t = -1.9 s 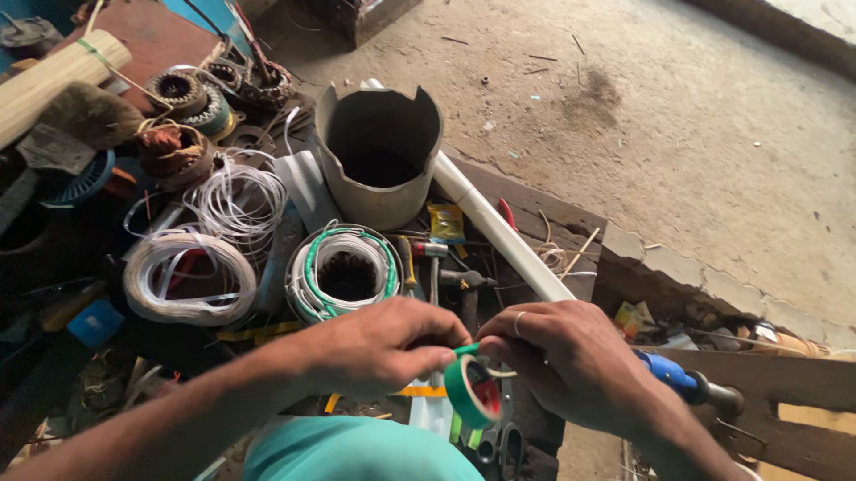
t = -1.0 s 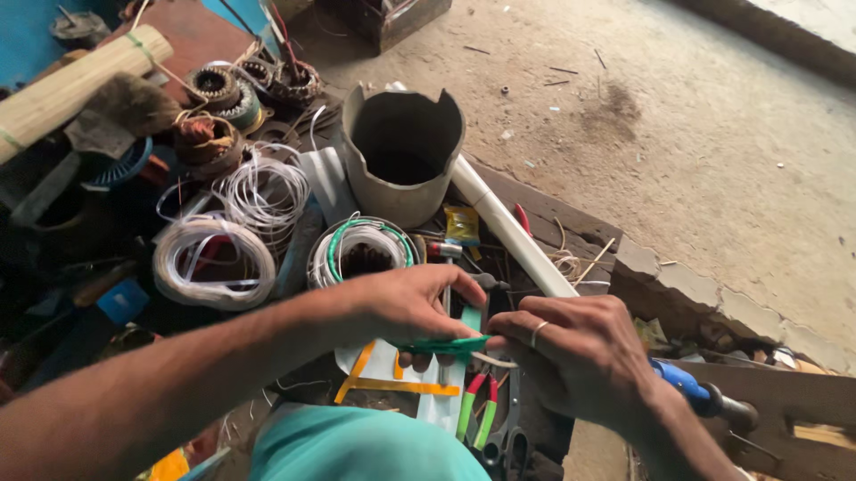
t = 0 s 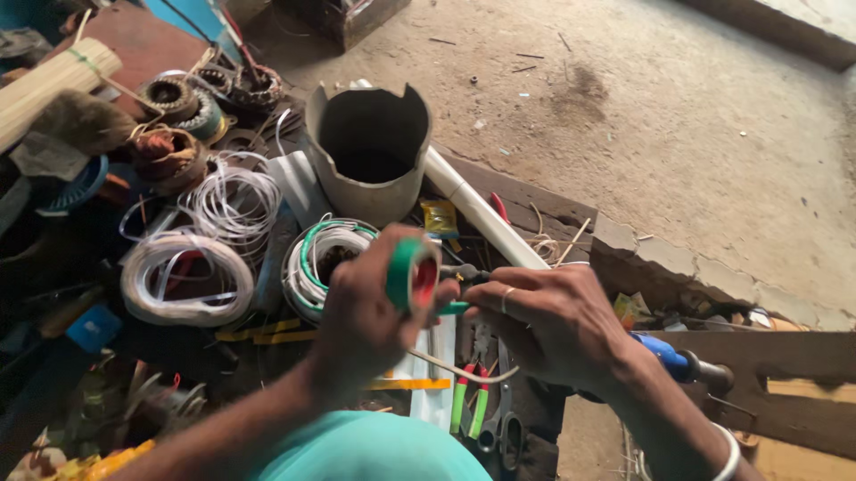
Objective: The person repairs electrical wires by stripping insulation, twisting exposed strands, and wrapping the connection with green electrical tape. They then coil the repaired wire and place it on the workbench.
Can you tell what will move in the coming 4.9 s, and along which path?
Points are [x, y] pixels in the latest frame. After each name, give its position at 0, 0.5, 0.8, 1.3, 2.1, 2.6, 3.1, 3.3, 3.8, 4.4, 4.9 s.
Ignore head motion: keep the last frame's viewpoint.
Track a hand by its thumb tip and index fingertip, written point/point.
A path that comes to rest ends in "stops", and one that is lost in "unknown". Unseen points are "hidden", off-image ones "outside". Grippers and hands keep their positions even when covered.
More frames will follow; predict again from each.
green electrical tape roll: [413, 274] [444, 330] [439, 343] [464, 330] [445, 345] [454, 337] [430, 286] [431, 284] [435, 327] [419, 339] [425, 350]
grey cable with green-taped splice: [457, 309] [455, 310] [455, 309] [477, 304] [454, 309] [466, 306] [429, 323] [435, 318] [442, 300] [444, 305] [435, 310]
left hand: [445, 286]/[421, 262] [437, 308]/[445, 319] [440, 319]/[447, 302] [447, 320]/[459, 292] [429, 333]/[441, 315] [438, 327]/[447, 304] [442, 315]/[440, 323] [427, 308]/[425, 264] [420, 317]/[436, 298] [451, 323]/[429, 296] [434, 304]/[438, 286]
right hand: [476, 318]/[469, 302] [482, 320]/[474, 296] [472, 319]/[462, 303] [474, 308]/[468, 297] [481, 315]/[467, 296] [467, 313]/[461, 304] [453, 333]/[450, 313] [464, 326]/[454, 305] [469, 314]/[453, 293] [461, 314]/[454, 299] [461, 311]/[452, 290]

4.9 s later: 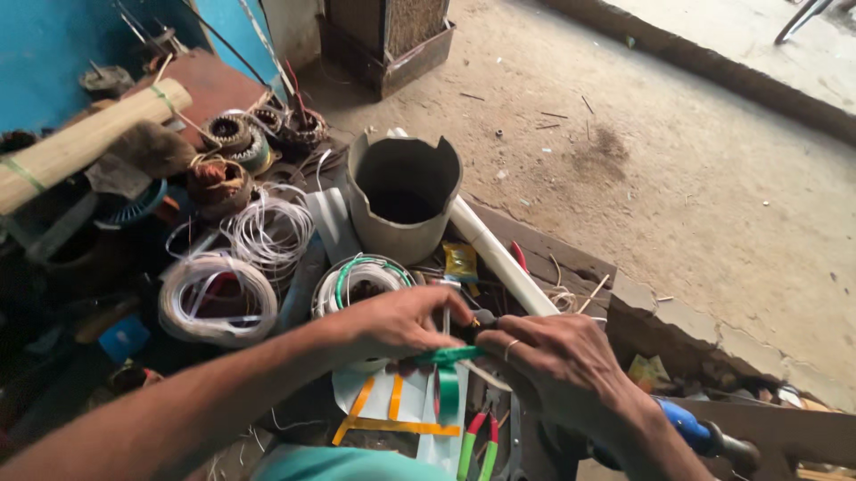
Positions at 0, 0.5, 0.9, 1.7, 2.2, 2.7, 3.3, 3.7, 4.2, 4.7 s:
green electrical tape roll: [447, 393] [443, 364] [461, 366] [434, 383] [447, 352] [432, 287] [416, 296] [427, 357] [412, 283] [422, 362]
grey cable with green-taped splice: [461, 354] [468, 339] [480, 344] [460, 348] [464, 339] [442, 335] [451, 324] stops
left hand: [459, 347]/[463, 330] [448, 349]/[454, 335] [448, 370]/[459, 338] [439, 343]/[442, 352] [458, 361]/[451, 331] [455, 317]/[450, 307] [430, 342]/[457, 316] [411, 367]/[433, 348] [431, 307]/[423, 277] [421, 330]/[429, 330]
right hand: [489, 358]/[482, 336] [501, 360]/[483, 335] [487, 359]/[478, 332] [480, 355]/[475, 333] [469, 351]/[467, 337] [471, 343]/[460, 324] [478, 336]/[468, 314] [472, 338]/[462, 315] [476, 330]/[462, 310] [476, 328]/[465, 308]

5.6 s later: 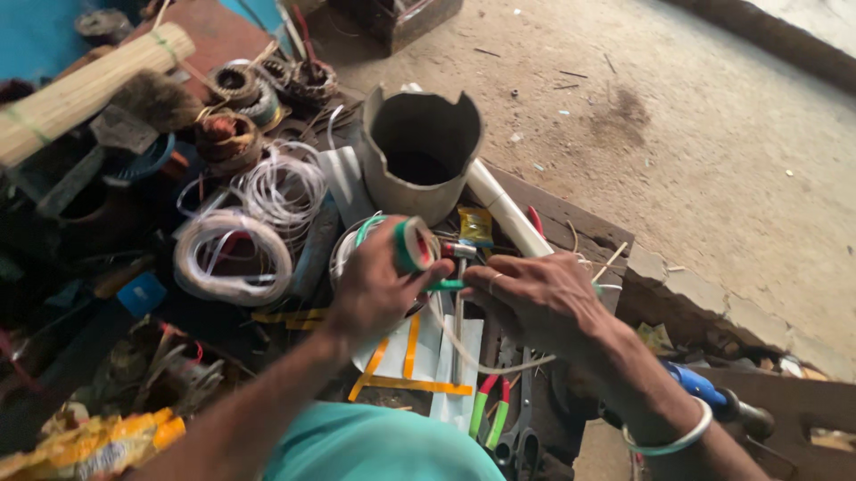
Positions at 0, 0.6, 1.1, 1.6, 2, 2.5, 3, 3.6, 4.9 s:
green electrical tape roll: [415, 246] [428, 312] [419, 296] [433, 273] [437, 314] [383, 278] [411, 266] [384, 300] [430, 314]
grey cable with green-taped splice: [451, 285] [444, 289] [446, 290] [436, 300] [440, 285] stops
left hand: [450, 266]/[427, 245] [414, 309]/[426, 294] [452, 306]/[429, 281] [440, 294]/[446, 256] [413, 316]/[427, 284] [427, 276]/[404, 255] [430, 270]/[422, 268] [424, 297]/[411, 286] [398, 305]/[415, 292]
right hand: [471, 296]/[467, 279] [465, 295]/[460, 280] [459, 304]/[446, 286] [454, 311]/[446, 293] [460, 292]/[446, 274] [464, 292]/[452, 274] [465, 289]/[447, 267] [462, 288]/[451, 270] [467, 280]/[454, 262]

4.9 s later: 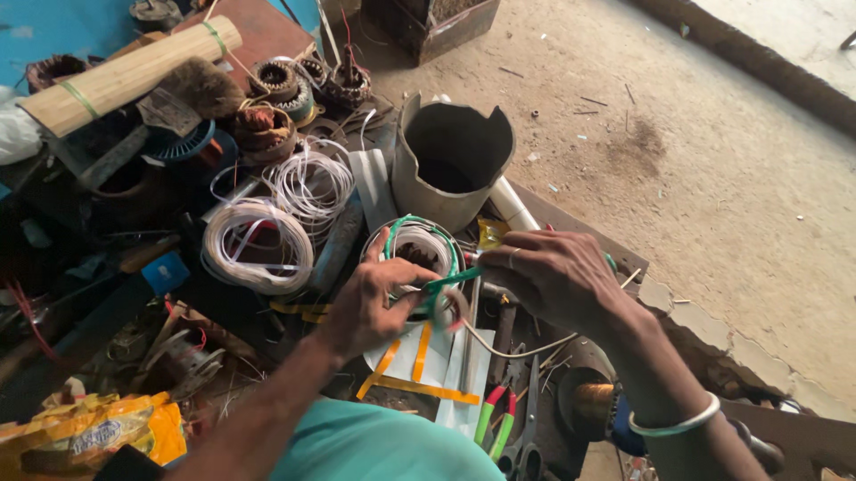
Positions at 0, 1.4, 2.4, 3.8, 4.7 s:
green electrical tape roll: [448, 309] [448, 291] [464, 282] [460, 297] [483, 280]
grey cable with green-taped splice: [464, 275] [462, 290] [462, 282] [567, 306] [478, 292]
left hand: [418, 297]/[436, 286] [435, 298]/[440, 288] [443, 293]/[448, 277] [442, 293]/[457, 297] [460, 294]/[453, 276]
right hand: [491, 278]/[480, 258] [464, 291]/[468, 281] [469, 280]/[471, 281] [466, 317]/[460, 295] [459, 265]/[473, 293]

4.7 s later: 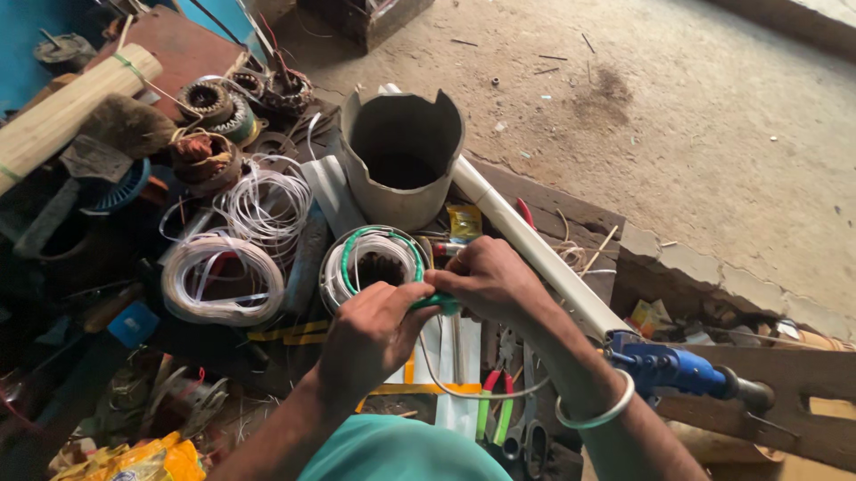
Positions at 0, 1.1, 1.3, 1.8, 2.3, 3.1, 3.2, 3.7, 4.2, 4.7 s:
green electrical tape roll: [447, 302] [428, 350] [423, 331] [408, 379] stops
grey cable with green-taped splice: [455, 302] [510, 308] [508, 311] [510, 304] [507, 287] [514, 318] [508, 318] [443, 411] [440, 372] [450, 324]
left hand: [435, 309]/[425, 292] [434, 314]/[433, 314] [431, 312]/[432, 312] [433, 309]/[421, 313] [429, 303]/[419, 318] [441, 320]/[438, 303] [440, 320]/[435, 307] [332, 239]/[338, 235] [363, 332]/[385, 295] [349, 314]/[353, 284]
right hand: [432, 276]/[453, 300] [460, 368]/[446, 354] [448, 326]/[439, 300] [432, 332]/[428, 337] [392, 404]/[400, 407] [552, 337]/[564, 315] [544, 328]/[543, 304] [508, 449]/[497, 430] [483, 406]/[463, 381] [464, 327]/[449, 312]

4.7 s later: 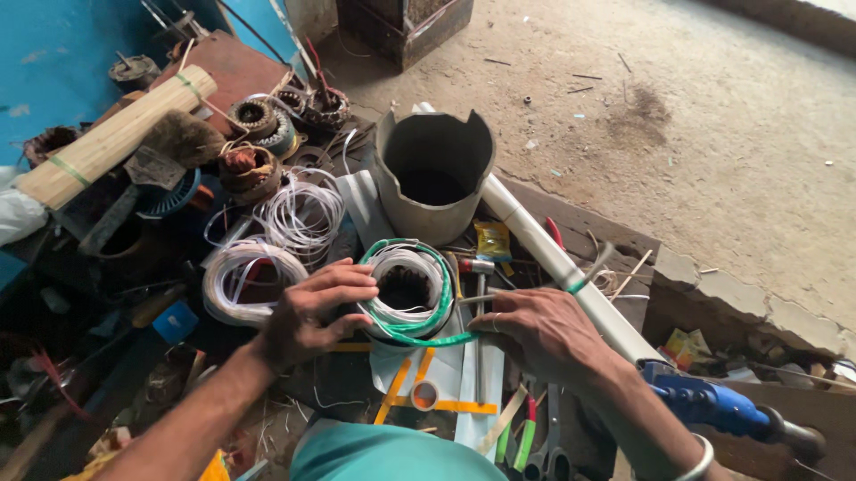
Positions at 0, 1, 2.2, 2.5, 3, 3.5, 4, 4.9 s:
grey cable with green-taped splice: [465, 338] [464, 314] [453, 293] [453, 289] [460, 299] [448, 325] [461, 291] [486, 271]
left hand: [367, 323]/[371, 294] [386, 341]/[396, 301] [401, 332]/[409, 304] [405, 323]/[407, 305] [402, 327]/[405, 307] [413, 327]/[408, 312] [409, 317]/[410, 307] [458, 306]/[425, 312]
right hand: [480, 341]/[465, 326] [478, 320]/[463, 299] [465, 287]/[485, 288] [462, 292]/[485, 289] [471, 305]/[485, 299] [456, 333]/[480, 325] [467, 299]/[468, 286] [510, 274]/[493, 277]

